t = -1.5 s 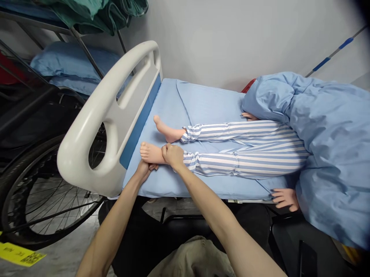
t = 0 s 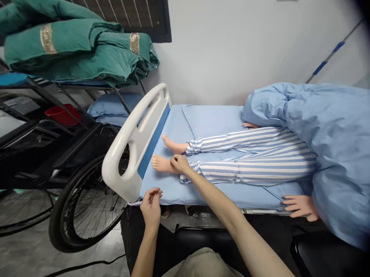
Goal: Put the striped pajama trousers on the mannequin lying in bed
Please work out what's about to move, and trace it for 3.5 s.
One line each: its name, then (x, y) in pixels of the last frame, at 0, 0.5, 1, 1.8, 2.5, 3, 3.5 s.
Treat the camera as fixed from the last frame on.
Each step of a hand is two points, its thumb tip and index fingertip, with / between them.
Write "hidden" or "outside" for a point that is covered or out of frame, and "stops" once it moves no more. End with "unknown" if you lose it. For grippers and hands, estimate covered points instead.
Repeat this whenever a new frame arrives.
blue and white striped pajama trousers: (250, 157) (251, 157) (247, 156) (247, 155) (242, 157) (247, 153) (246, 153)
left hand: (158, 192)/(158, 190) (191, 147)/(192, 143) (190, 143)/(189, 141) (189, 142)/(188, 142) (187, 142)/(186, 142) (188, 142)/(188, 142) (200, 128)/(198, 133)
right hand: (173, 159)/(174, 163) (210, 152)/(210, 153) (209, 154)/(208, 153) (210, 152)/(208, 152) (210, 153)/(209, 153) (201, 125)/(202, 129) (206, 124)/(208, 128)

